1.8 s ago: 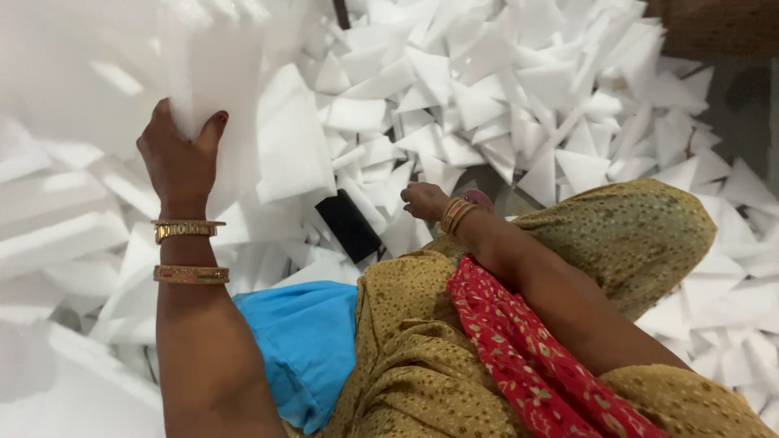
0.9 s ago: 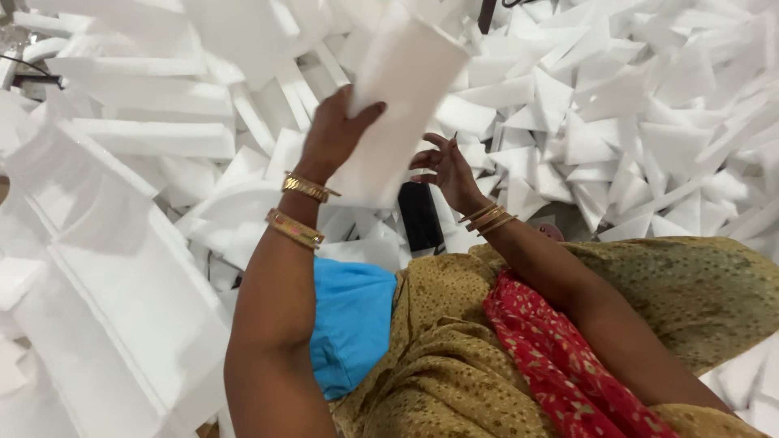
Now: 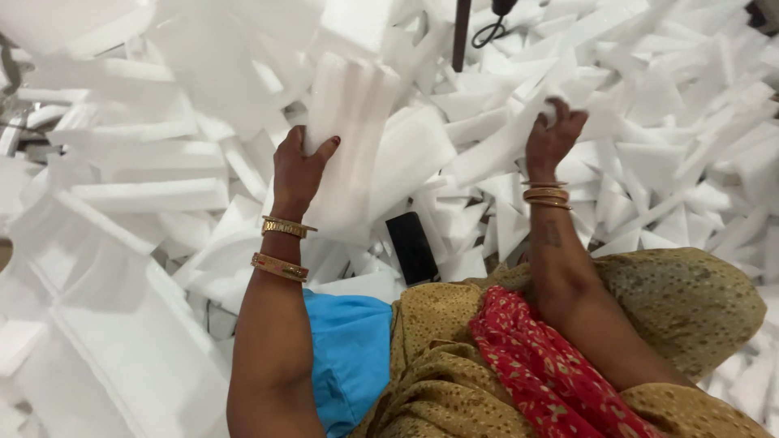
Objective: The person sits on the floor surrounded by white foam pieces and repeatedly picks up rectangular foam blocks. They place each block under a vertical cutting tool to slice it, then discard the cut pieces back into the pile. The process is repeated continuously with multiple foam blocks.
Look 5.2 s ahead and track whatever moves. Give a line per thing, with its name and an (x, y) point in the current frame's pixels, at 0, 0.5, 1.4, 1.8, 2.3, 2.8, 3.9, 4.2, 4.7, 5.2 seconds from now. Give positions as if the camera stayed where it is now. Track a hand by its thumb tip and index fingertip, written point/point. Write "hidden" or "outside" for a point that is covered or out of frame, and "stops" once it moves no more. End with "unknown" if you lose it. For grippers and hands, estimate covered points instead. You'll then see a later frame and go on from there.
white rectangular foam block: (347, 146) (446, 183) (444, 231) (432, 238) (422, 236) (385, 209) (332, 205) (347, 204) stops
white foam strip: (509, 136) (486, 193) (472, 240) (474, 219) (498, 191) (447, 194) (425, 165) (446, 170) (495, 145) (462, 139)
left hand: (337, 140)/(320, 139) (452, 180)/(431, 147) (442, 156)/(415, 100) (428, 148)/(448, 138) (415, 138)/(464, 149) (381, 117)/(424, 118) (385, 120)/(428, 106) (410, 139)/(406, 132) (440, 280)/(436, 231) (467, 257)/(452, 198)
right hand: (541, 118)/(550, 99) (502, 126)/(519, 93) (472, 170)/(472, 107) (496, 145)/(496, 100) (548, 122)/(568, 95) (472, 188)/(496, 175) (434, 124)/(436, 83) (466, 121)/(472, 80) (521, 122)/(542, 80) (484, 116)/(500, 68)

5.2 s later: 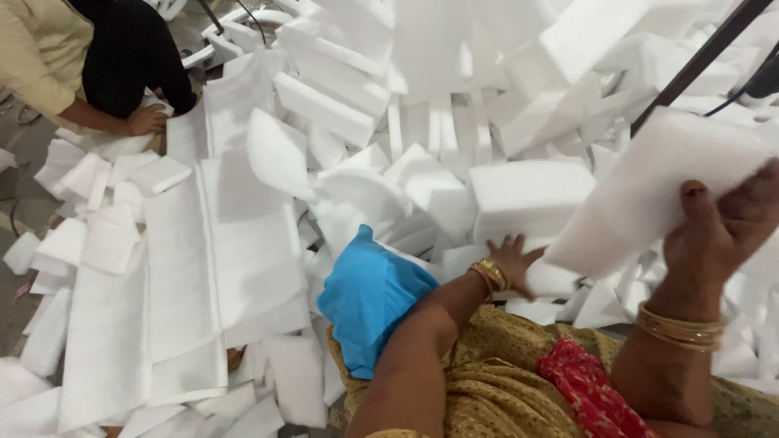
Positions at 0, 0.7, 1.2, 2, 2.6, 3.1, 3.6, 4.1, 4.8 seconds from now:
white rectangular foam block: (529, 195) (592, 241) (628, 258) (649, 255) (692, 175) (687, 228) (675, 258) (662, 249) (584, 259)
white foam strip: (651, 189) (619, 252) (632, 275) (645, 275) (681, 201) (681, 255) (673, 282) (646, 271) (596, 276)
left hand: (535, 307)/(546, 247) (559, 200)/(561, 165) (604, 217)/(591, 166) (624, 213)/(618, 179) (657, 107)/(688, 126) (646, 171)/(668, 189) (633, 202)/(622, 169) (630, 228)/(624, 159) (599, 299)/(680, 220)
right hand: (693, 177)/(735, 142) (656, 194)/(688, 151) (675, 222)/(698, 184) (687, 218)/(691, 197) (721, 126)/(701, 134) (723, 185)/(714, 184) (701, 207)/(707, 198) (691, 225)/(703, 204) (611, 305)/(620, 219)

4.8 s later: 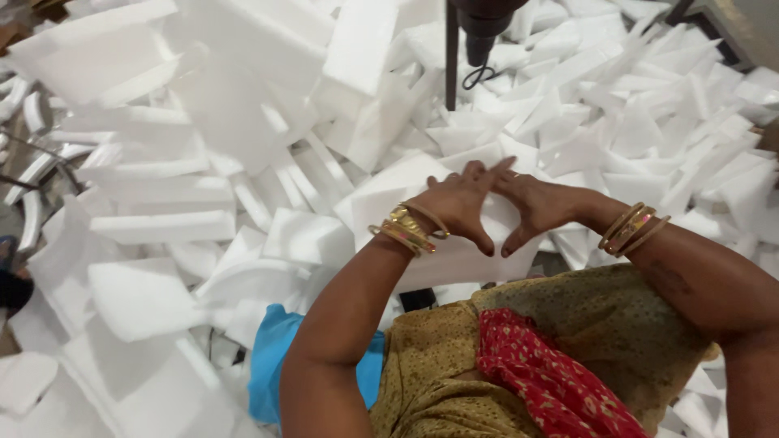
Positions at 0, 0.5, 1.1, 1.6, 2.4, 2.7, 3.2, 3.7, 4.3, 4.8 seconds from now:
white rectangular foam block: (444, 243) (425, 187) (486, 222) (495, 226) (466, 170) (467, 166) (490, 210) (473, 217) (486, 240) (484, 209)
white foam strip: (481, 237) (451, 172) (522, 206) (525, 214) (506, 160) (505, 159) (514, 201) (500, 212) (511, 236) (511, 196)
left hand: (488, 259)/(513, 158) (390, 178)/(333, 166) (479, 213)/(417, 150) (489, 205)/(423, 148) (464, 148)/(410, 97) (464, 143)/(410, 96) (481, 196)/(421, 146) (472, 201)/(414, 139) (469, 197)/(460, 173) (454, 163)/(447, 143)
right hand: (505, 254)/(476, 176) (496, 200)/(479, 159) (535, 172)/(499, 107) (505, 151)/(490, 128) (496, 77)/(484, 76) (489, 69)/(471, 76) (485, 126)/(465, 123) (492, 128)/(465, 121) (511, 122)/(488, 163) (530, 79)/(492, 122)

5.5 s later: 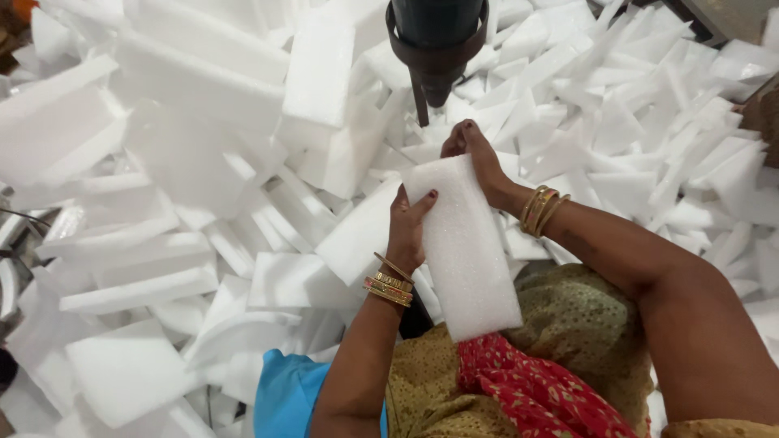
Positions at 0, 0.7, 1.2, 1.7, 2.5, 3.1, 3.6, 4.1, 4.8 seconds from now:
white rectangular foam block: (463, 247) (294, 201) (276, 172) hidden hidden hidden hidden hidden hidden
white foam strip: (487, 237) (312, 184) (270, 155) hidden hidden hidden hidden hidden hidden
wide white foam slab: (298, 282) (298, 282) (298, 282) (283, 288) (277, 278) (487, 329) (506, 344) (496, 315) (499, 275)
narrow white foam slab: hidden hidden hidden hidden (313, 212) (456, 244) (526, 281) (524, 279) (542, 243)
left hand: (435, 193)/(430, 178) (251, 193)/(213, 181) (184, 228)/(122, 242) (233, 268)/(210, 270) (208, 265)/(189, 276) (382, 259)/(388, 256) (435, 280)/(440, 263) (414, 252)/(415, 246) (435, 202)/(434, 192)
right hand: (469, 122)/(455, 140) (433, 184)/(423, 174) (332, 151)/(327, 127) (272, 243)/(251, 218) (334, 226)/(328, 191) (492, 273)/(463, 238) (487, 255)/(467, 215) (494, 246)/(471, 199) (508, 191)/(500, 192)

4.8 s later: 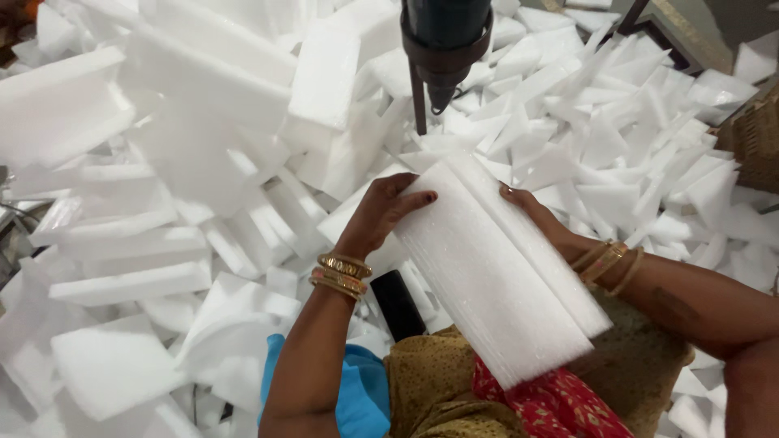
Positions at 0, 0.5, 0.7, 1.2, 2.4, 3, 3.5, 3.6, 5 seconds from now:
wide white foam slab: (489, 277) (447, 200) (438, 190) (458, 258) (412, 250) (450, 238) (463, 308) (460, 309) (460, 211)
narrow white foam slab: (536, 243) (492, 192) (486, 187) (502, 241) (399, 217) (424, 212) (419, 299) (417, 299) (423, 211)
left hand: (434, 196)/(433, 188) (405, 128)/(410, 122) (396, 117)/(397, 109) (422, 186)/(422, 182) (370, 316)/(360, 290) (375, 331)/(369, 341) (432, 250)/(409, 204) (434, 252)/(414, 205) (432, 163)/(419, 133)
right hand: (504, 192)/(494, 195) (469, 128)/(452, 146) (461, 126)/(449, 120) (473, 200)/(459, 161) (473, 206)/(481, 179) (523, 188)/(509, 173) (491, 229)/(477, 217) (487, 232)/(471, 220) (469, 166)/(461, 141)

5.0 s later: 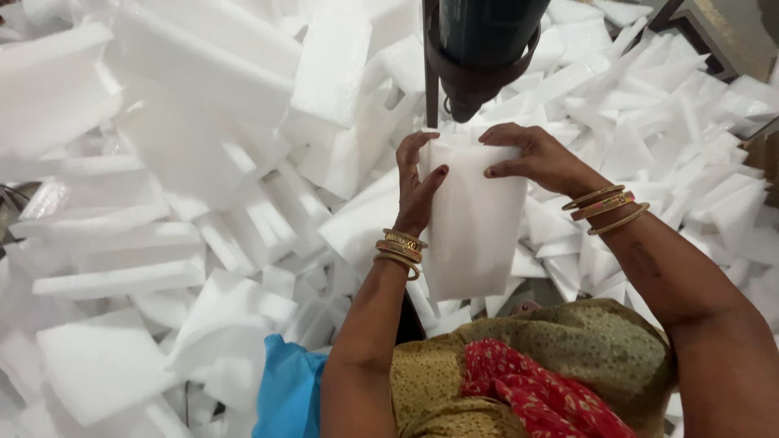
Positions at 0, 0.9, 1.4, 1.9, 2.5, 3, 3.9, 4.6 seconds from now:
wide white foam slab: (475, 219) (444, 325) (399, 325) (221, 274) outside stops
narrow white foam slab: (436, 213) (411, 294) (370, 279) (265, 224) outside stops
curved white foam sheet: (103, 367) (103, 367) (103, 367) (103, 367) (103, 367) (103, 367) (84, 309) (371, 285)
left hand: (449, 169)/(437, 136) (410, 187)/(420, 177) (379, 223)/(367, 197) (140, 242)/(168, 224) (10, 363)/(24, 339) (171, 375)/(153, 380) (146, 341)/(150, 349) (309, 307)/(289, 275)
right hand: (488, 173)/(480, 145) (457, 239)/(449, 213) (455, 280)/(446, 253) (454, 238)/(441, 219) (461, 227)/(450, 215) (472, 240)/(462, 228) (472, 252)/(458, 237) (436, 263)/(415, 217)

